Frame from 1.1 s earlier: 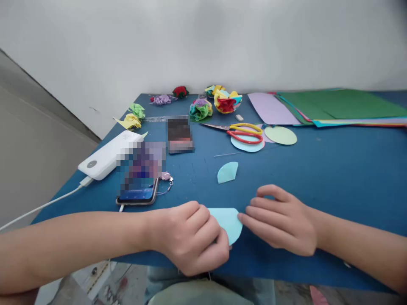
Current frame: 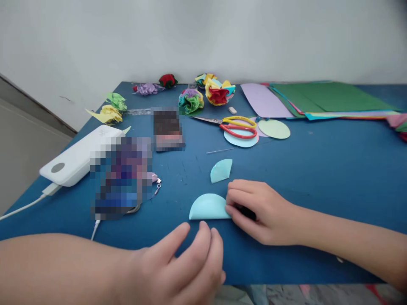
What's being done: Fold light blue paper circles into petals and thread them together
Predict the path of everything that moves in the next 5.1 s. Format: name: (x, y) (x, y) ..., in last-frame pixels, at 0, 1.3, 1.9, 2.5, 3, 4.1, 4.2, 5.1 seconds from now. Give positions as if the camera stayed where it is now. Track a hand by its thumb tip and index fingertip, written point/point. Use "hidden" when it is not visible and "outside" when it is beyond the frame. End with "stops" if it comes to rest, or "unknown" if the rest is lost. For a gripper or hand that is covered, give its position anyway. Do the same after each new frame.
light blue paper circle: (210, 208) (209, 205) (212, 206) (216, 200) stops
left hand: (216, 266)/(220, 252) (214, 242)/(213, 224) (206, 237)/(204, 230) (206, 223)/(211, 213) (200, 222)/(207, 214) (202, 216)/(207, 210) (205, 221)/(210, 208) (203, 231)/(210, 219)
right hand: (233, 209)/(238, 216) (224, 207)/(235, 210) (222, 213)/(232, 211) (238, 207)/(232, 208) (235, 218)/(224, 214) (224, 237)/(221, 217) (225, 220)/(224, 216) (230, 223)/(219, 215)

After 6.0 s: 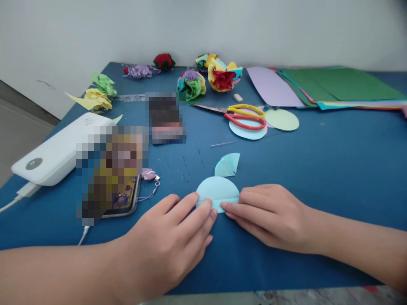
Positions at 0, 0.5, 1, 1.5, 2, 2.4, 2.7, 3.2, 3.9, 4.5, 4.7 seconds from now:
light blue paper circle: (218, 196) (218, 195) (218, 195) (218, 197) (213, 230) (217, 220) (214, 218) (204, 201) (212, 202) (213, 210) (213, 212)
left hand: (208, 235)/(220, 218) (200, 237)/(216, 222) (200, 239)/(213, 225) (204, 237)/(202, 229) (208, 224)/(212, 180) (226, 222)/(233, 206) (225, 220)/(225, 209) (219, 202)/(219, 204) (220, 210)/(221, 220) (224, 226)/(219, 234) (220, 222)/(214, 238)
right hand: (237, 216)/(228, 211) (237, 212)/(226, 207) (234, 237)/(226, 217) (238, 223)/(236, 211) (241, 230)/(228, 232) (251, 225)/(236, 230) (247, 237)/(236, 246) (224, 197)/(224, 201) (221, 200)/(219, 199) (225, 205)/(228, 212) (224, 214)/(227, 216)

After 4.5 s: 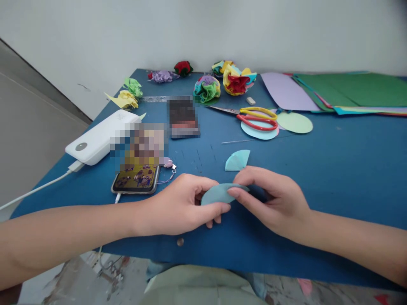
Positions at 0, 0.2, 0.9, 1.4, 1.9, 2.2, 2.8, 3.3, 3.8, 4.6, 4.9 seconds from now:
light blue paper circle: (223, 194) (223, 196) (225, 189) (228, 186) (229, 194) (229, 195) (222, 183) (223, 191) (229, 201) (227, 193) (227, 196)
left hand: (232, 207)/(227, 216) (229, 204)/(222, 219) (220, 197)/(220, 208) (230, 192)/(226, 201) (228, 216)/(233, 189) (235, 234)/(231, 201) (215, 179)/(217, 190) (218, 186)/(229, 179) (204, 197)/(234, 211) (221, 194)/(226, 191) (222, 197)/(225, 196)
right hand: (234, 190)/(236, 197) (233, 198)/(235, 199) (230, 195)/(247, 205) (229, 198)/(236, 198) (235, 186)/(229, 187) (234, 186)/(232, 192) (233, 190)/(230, 206) (241, 193)/(233, 202) (241, 200)/(227, 193) (236, 197)/(230, 196) (237, 193)/(232, 197)

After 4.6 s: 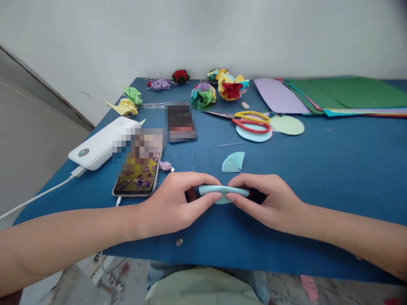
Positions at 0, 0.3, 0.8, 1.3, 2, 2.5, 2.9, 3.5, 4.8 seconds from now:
light blue paper circle: (223, 193) (223, 197) (223, 196) (224, 203) (226, 197) (224, 187) (223, 180) (225, 191) (232, 213)
left hand: (217, 195)/(223, 191) (218, 197)/(222, 196) (223, 194)/(224, 197) (221, 196)/(225, 200) (223, 219)/(227, 185) (207, 184)/(207, 196) (215, 182)/(212, 206) (221, 195)/(222, 202) (227, 210)/(220, 214)
right hand: (232, 197)/(226, 196) (232, 193)/(228, 198) (231, 196)/(227, 199) (230, 200)/(226, 201) (239, 183)/(254, 206) (242, 188)/(233, 188) (236, 186)/(235, 198) (237, 188)/(223, 183) (249, 204)/(229, 193)

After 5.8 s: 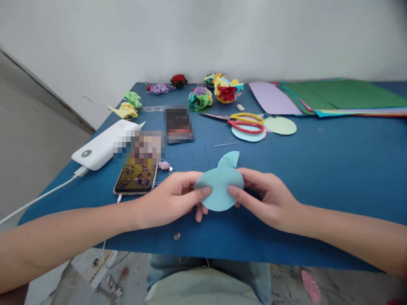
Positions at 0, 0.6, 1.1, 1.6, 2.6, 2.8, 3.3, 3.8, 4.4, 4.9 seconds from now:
light blue paper circle: (219, 188) (219, 191) (220, 192) (225, 191) (225, 184) (225, 184) (219, 176) (219, 177) (216, 173) (226, 190)
left hand: (218, 190)/(217, 198) (208, 178)/(203, 199) (204, 173)/(214, 186) (215, 190)/(214, 199) (217, 191)/(224, 202) (220, 188)/(233, 192) (220, 196)/(234, 170) (223, 200)/(234, 170) (207, 179)/(220, 164) (210, 196)/(232, 172)
right hand: (232, 191)/(224, 186) (234, 186)/(242, 212) (237, 184)/(221, 178) (246, 202)/(225, 171) (232, 189)/(227, 186) (231, 192)/(228, 192) (218, 204)/(216, 183) (222, 200)/(216, 182) (228, 209)/(222, 193) (225, 186)/(218, 187)

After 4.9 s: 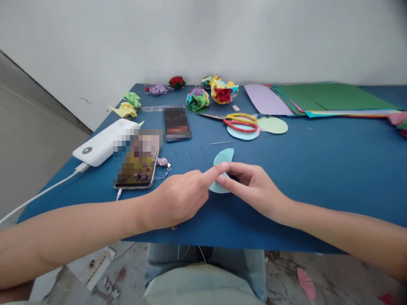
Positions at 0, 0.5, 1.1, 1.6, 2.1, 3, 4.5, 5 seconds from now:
light blue paper circle: (220, 183) (218, 182) (218, 185) (221, 188) (216, 190) (209, 197) (210, 189) (214, 185)
left hand: (205, 189)/(225, 165) (204, 187)/(211, 182) (208, 185)/(206, 194) (212, 187)/(204, 200) (215, 187)/(208, 198) (210, 206)/(215, 217) (211, 185)/(206, 202) (204, 181)/(205, 179)
right hand: (219, 179)/(213, 181) (220, 179)/(213, 181) (218, 182)/(212, 184) (218, 182)/(214, 187) (216, 183)/(219, 194) (216, 198)/(220, 209) (217, 200)/(230, 212) (219, 194)/(236, 211)

